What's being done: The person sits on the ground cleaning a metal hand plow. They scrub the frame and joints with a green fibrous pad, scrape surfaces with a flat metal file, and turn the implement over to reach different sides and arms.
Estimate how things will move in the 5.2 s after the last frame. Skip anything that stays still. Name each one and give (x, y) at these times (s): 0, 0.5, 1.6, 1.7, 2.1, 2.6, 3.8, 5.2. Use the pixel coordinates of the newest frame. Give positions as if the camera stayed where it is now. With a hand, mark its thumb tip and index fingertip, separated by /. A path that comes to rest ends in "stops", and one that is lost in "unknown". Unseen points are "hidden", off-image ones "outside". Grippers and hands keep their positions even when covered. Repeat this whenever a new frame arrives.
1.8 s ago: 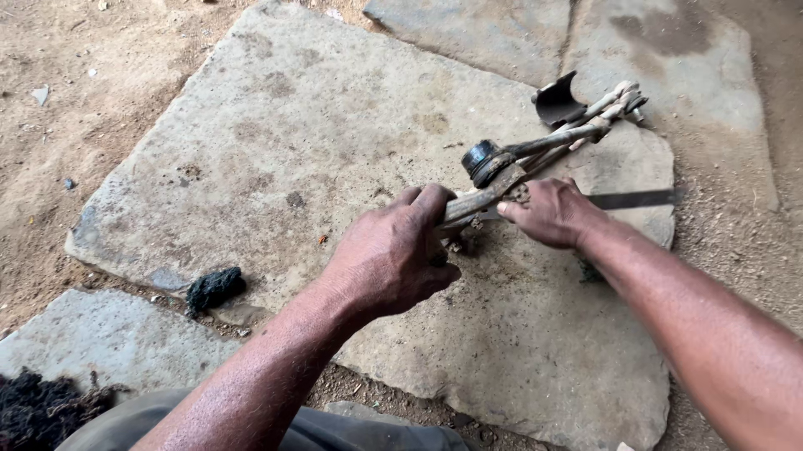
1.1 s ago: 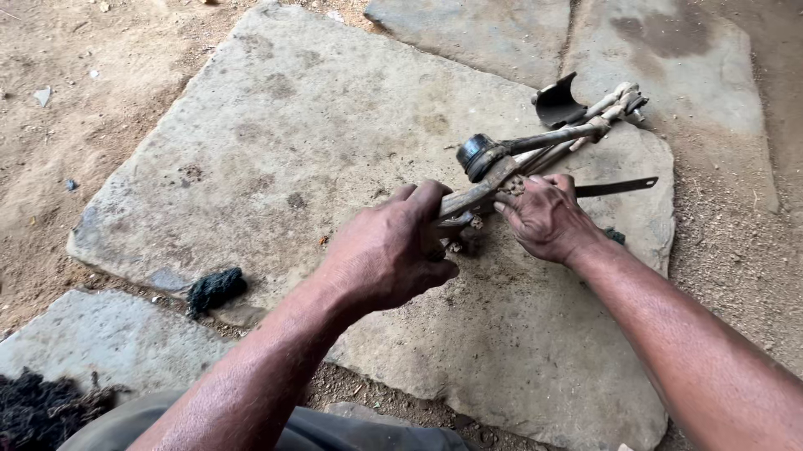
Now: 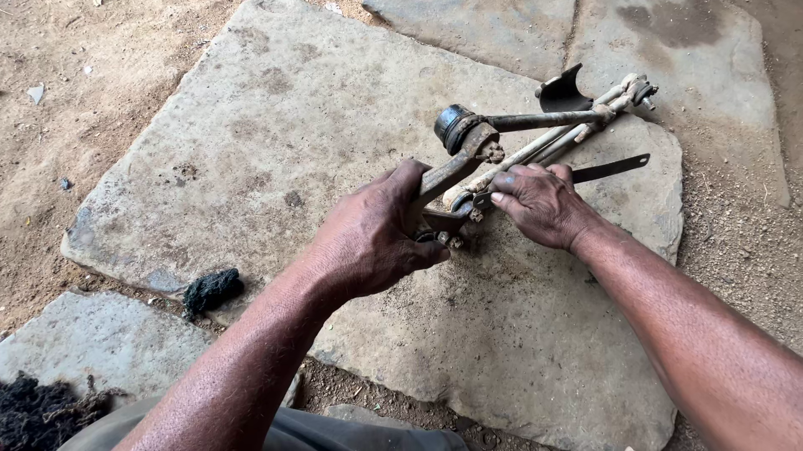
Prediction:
flat metal file blade: (575, 177) (570, 195) (605, 215) (611, 215) (631, 202) (592, 230) (578, 204) (601, 125)
left hand: (444, 254)/(412, 203) (441, 248)/(411, 199) (441, 244)/(412, 198) (441, 245)/(416, 197) (458, 270)/(445, 220) (443, 247)/(420, 203) (449, 256)/(420, 205) (446, 260)/(423, 204)
right hand: (495, 197)/(497, 197) (492, 196)/(507, 206) (531, 221)/(512, 216) (537, 215)/(506, 198) (529, 221)/(518, 216) (505, 218)/(502, 205) (498, 208)/(497, 213) (524, 187)/(484, 193)

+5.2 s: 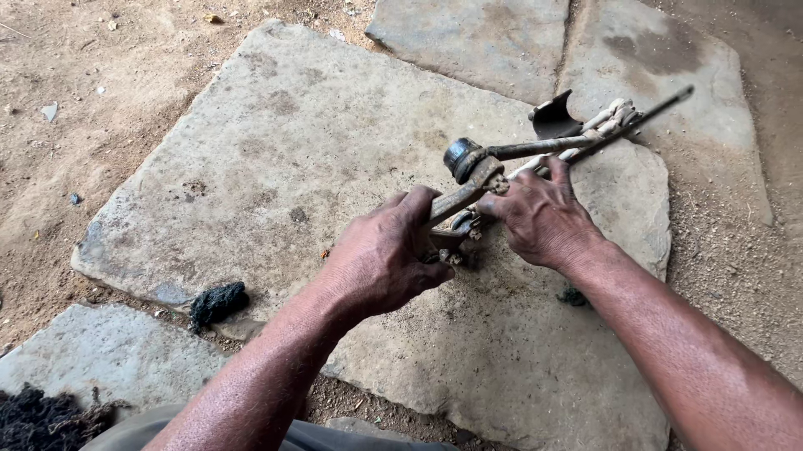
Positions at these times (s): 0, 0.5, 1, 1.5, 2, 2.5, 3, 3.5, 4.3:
metal hand plow frame with jointed rods: (521, 163) (521, 171) (520, 170) (513, 175) (513, 177) (498, 184) (503, 197) stops
flat metal file blade: (592, 147) (613, 241) (582, 165) (610, 237) (606, 270) (496, 239) (630, 317) (621, 304) (487, 240)
left hand: (445, 274)/(424, 221) (451, 274)/(428, 222) (446, 280)/(427, 223) (441, 262)/(418, 214) (444, 259)/(416, 216) (397, 206)/(360, 181) (381, 249)/(355, 224) (381, 233)/(375, 242) (384, 246)/(372, 250)
right hand: (520, 205)/(481, 210) (513, 219)/(497, 215) (502, 215)/(476, 219) (525, 230)/(519, 222) (514, 234)/(500, 226) (493, 254)/(498, 231) (513, 247)/(511, 218) (503, 240)/(499, 222) (498, 250)/(491, 233)

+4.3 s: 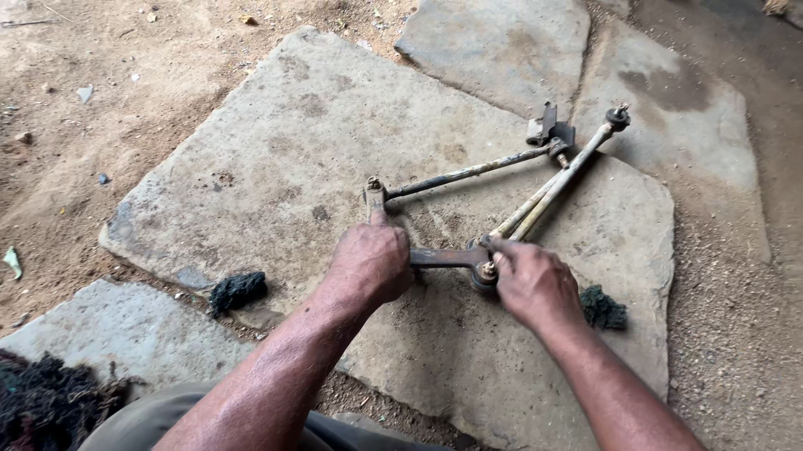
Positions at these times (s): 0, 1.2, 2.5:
flat metal file blade: (494, 253) (623, 299) (649, 326)
right hand: (505, 264)/(499, 247) (497, 253)/(494, 250) (522, 281)/(520, 264)

